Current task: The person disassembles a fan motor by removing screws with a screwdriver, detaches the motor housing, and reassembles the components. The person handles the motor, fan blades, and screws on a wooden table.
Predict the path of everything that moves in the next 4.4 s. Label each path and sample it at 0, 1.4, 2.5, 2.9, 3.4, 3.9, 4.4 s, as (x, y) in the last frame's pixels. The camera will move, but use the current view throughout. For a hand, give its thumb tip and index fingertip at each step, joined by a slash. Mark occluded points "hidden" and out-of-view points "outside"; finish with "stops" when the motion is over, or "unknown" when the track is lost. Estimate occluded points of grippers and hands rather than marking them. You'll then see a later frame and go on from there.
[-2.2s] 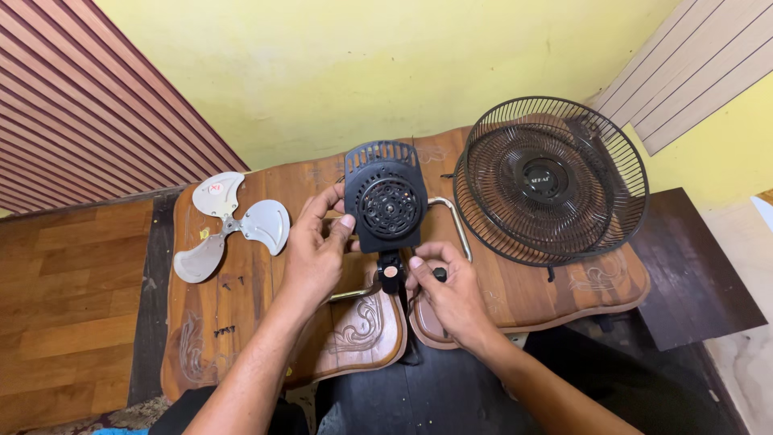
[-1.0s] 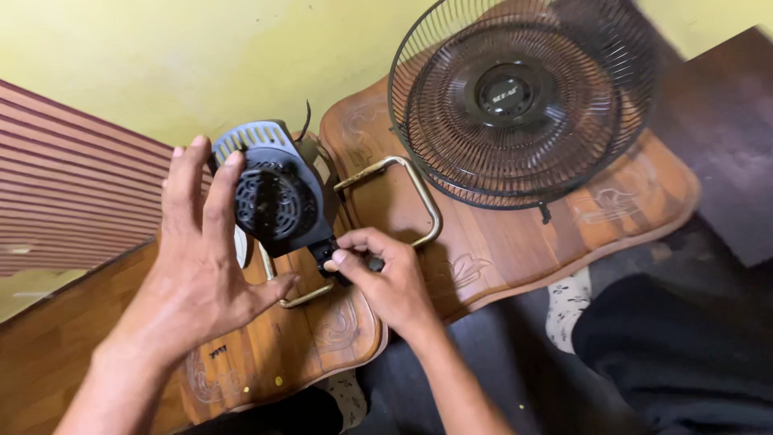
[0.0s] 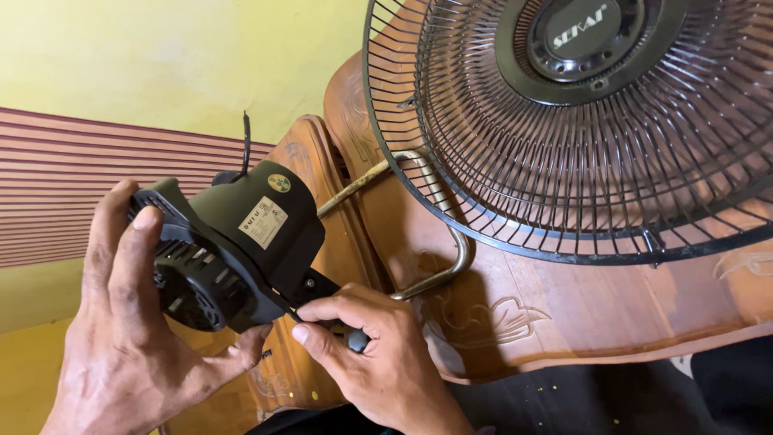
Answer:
black fan motor housing with vented cover: (230, 251) (233, 247) (225, 249) (208, 252) (199, 258) (208, 254) (216, 253)
black-handled screwdriver: (356, 341) (347, 344) (334, 341) (330, 344) (326, 347) (329, 347) (335, 351)
left hand: (256, 323)/(144, 210) (265, 310)/(211, 241) (258, 309)/(222, 262) (244, 314)/(203, 262) (242, 318)/(197, 277) (251, 320)/(201, 254) (253, 327)/(213, 248)
right hand: (299, 332)/(307, 317) (306, 317)/(306, 304) (287, 320)/(295, 311) (276, 331)/(283, 315) (271, 333)/(280, 319) (281, 326)/(290, 311) (282, 329)/(288, 322)

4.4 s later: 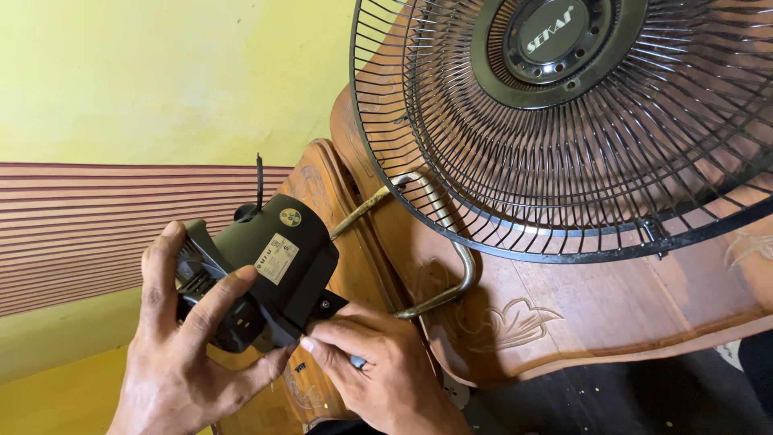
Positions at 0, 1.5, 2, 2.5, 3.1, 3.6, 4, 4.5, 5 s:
black fan motor housing with vented cover: (248, 275) (252, 291) (248, 305) (243, 298) stops
black-handled screwdriver: (358, 361) (388, 387) (386, 352) (391, 318) (404, 345) (352, 359) (372, 356) (382, 364) (361, 383)
left hand: (284, 342)/(245, 272) (283, 318)/(285, 286) (281, 335)/(261, 280) (322, 355)/(318, 297) (364, 371)/(358, 326) (353, 358)/(354, 317) (353, 370)/(355, 329) (357, 377)/(359, 343) (344, 375)/(353, 344)
right hand: (308, 342)/(314, 335) (339, 311)/(355, 290) (313, 269)/(334, 233) (352, 277)/(359, 237) (384, 319)/(404, 297) (349, 352)/(387, 333) (378, 349)/(403, 344) (392, 352)/(414, 345) (376, 379)/(397, 375)

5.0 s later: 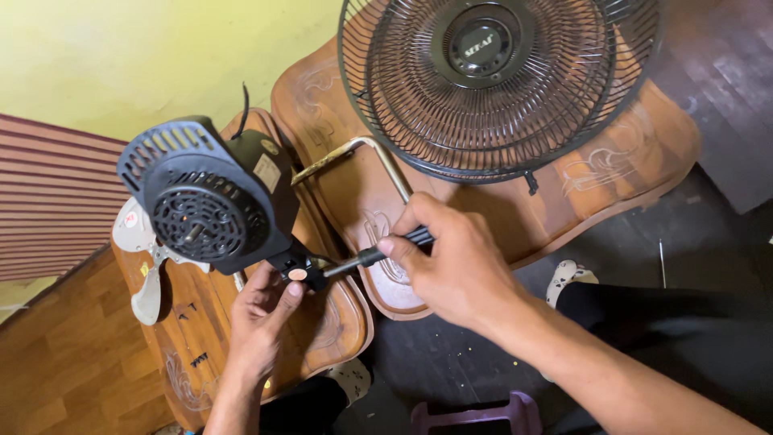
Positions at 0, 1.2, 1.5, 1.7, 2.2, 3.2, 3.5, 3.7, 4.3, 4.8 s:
black-handled screwdriver: (372, 255) (383, 246) (366, 259) (341, 280) (294, 297) (227, 293) (242, 282) (237, 285) (250, 288) (257, 282)
black power cord: (349, 301) (349, 301) (349, 301) (349, 301) (349, 301) (366, 225) (372, 287) (385, 320) (380, 300) (389, 296)
left hand: (300, 285)/(300, 260) (313, 296)/(312, 274) (306, 298)/(304, 274) (316, 306)/(317, 288) (280, 297)/(286, 283) (230, 306)/(220, 287) (238, 299)/(238, 282) (238, 298)/(233, 283) (249, 299)/(246, 286) (256, 294)/(255, 283)
right hand: (388, 247)/(404, 241) (411, 248)/(420, 250) (391, 265)/(399, 263) (363, 285)/(373, 280) (346, 276)/(349, 260) (368, 247)/(365, 224) (363, 264)/(360, 251) (359, 274)/(358, 247) (349, 242)/(356, 226) (362, 226)/(369, 220)

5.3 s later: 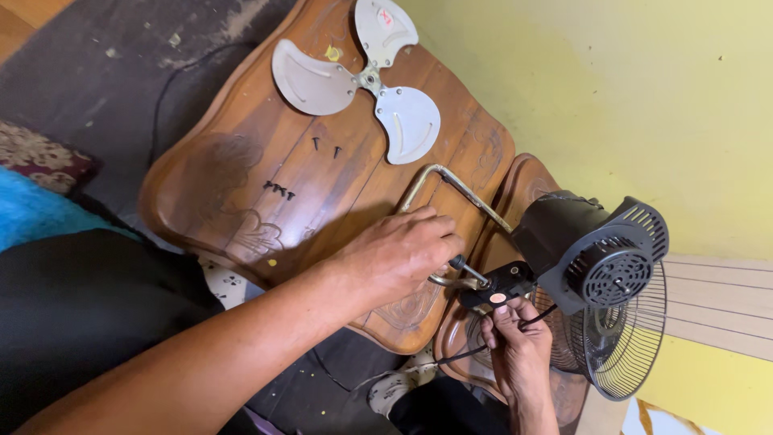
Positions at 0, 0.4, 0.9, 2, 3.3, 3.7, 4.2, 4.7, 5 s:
left hand: (430, 261)/(447, 254) (413, 262)/(436, 252) (420, 257)/(435, 248) (432, 258)/(439, 238) (411, 266)/(430, 250) (436, 255)/(427, 252) (440, 263)/(430, 253) (436, 269)/(449, 255) (455, 266)/(449, 257)
right hand: (501, 305)/(498, 304) (498, 303)/(494, 300) (496, 304)/(495, 299) (488, 301)/(492, 296) (488, 298)/(495, 297) (491, 297)/(495, 298) (490, 295)/(489, 297) (484, 297)/(481, 299) (480, 295)/(479, 294)

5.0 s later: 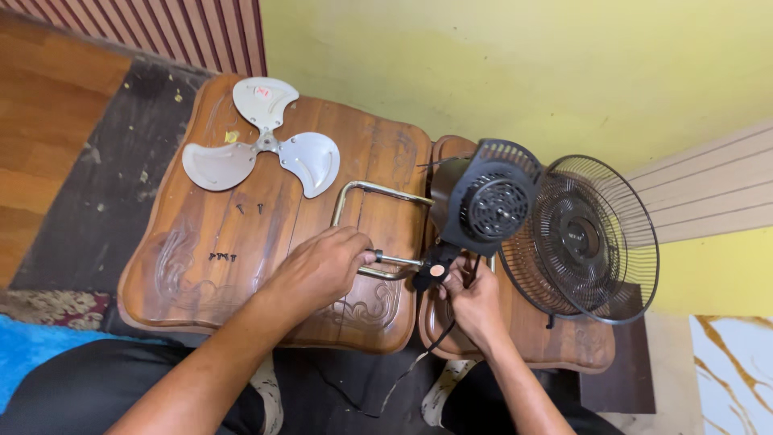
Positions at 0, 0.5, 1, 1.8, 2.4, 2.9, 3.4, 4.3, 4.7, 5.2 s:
black power cord: (437, 340) (438, 345) (433, 341) (433, 344) (432, 339) (423, 342) stops
left hand: (372, 255)/(367, 250) (377, 260)/(373, 248) (378, 260)/(372, 251) (378, 257)/(377, 250) (386, 260)/(382, 245) (377, 264)/(379, 245) (371, 267)/(372, 248) (372, 255)/(366, 251) (371, 256)/(367, 244) (370, 257)/(369, 245)

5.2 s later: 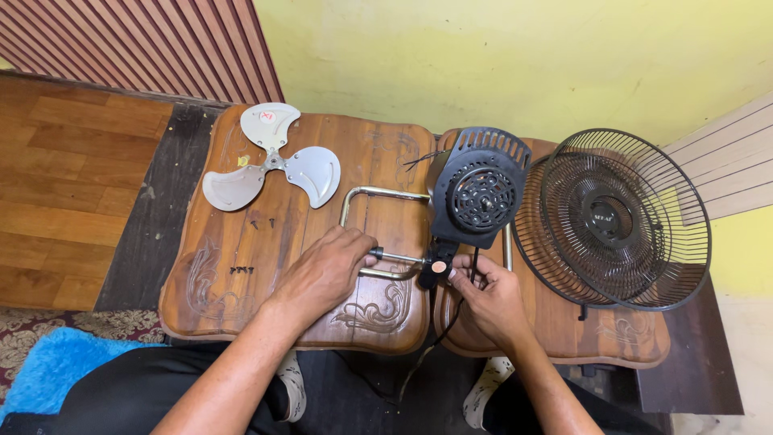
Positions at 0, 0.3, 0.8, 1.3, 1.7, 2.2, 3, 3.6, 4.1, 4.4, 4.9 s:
black-handled screwdriver: (380, 253) (377, 254) (377, 251) (374, 250) (362, 251) (358, 251) (360, 250) (357, 251) stops
black power cord: (446, 331) (445, 330) (443, 327) (443, 323) (444, 331) (454, 335) (449, 343) (466, 375) (595, 338) (618, 305) (561, 295)
left hand: (373, 258)/(372, 246) (368, 269)/(368, 243) (371, 263)/(370, 244) (371, 254)/(373, 237) (360, 257)/(360, 243) (357, 258)/(355, 243) (358, 258)/(357, 242) (355, 258)/(354, 239) stops
right hand: (451, 271)/(449, 263) (451, 271)/(449, 262) (447, 268)/(444, 262) (438, 282)/(438, 259) (462, 264)/(445, 254) (457, 262)/(434, 262) (438, 293)/(444, 275) outside (651, 407)/(652, 408) (713, 367)/(725, 355) (647, 331)/(662, 316)

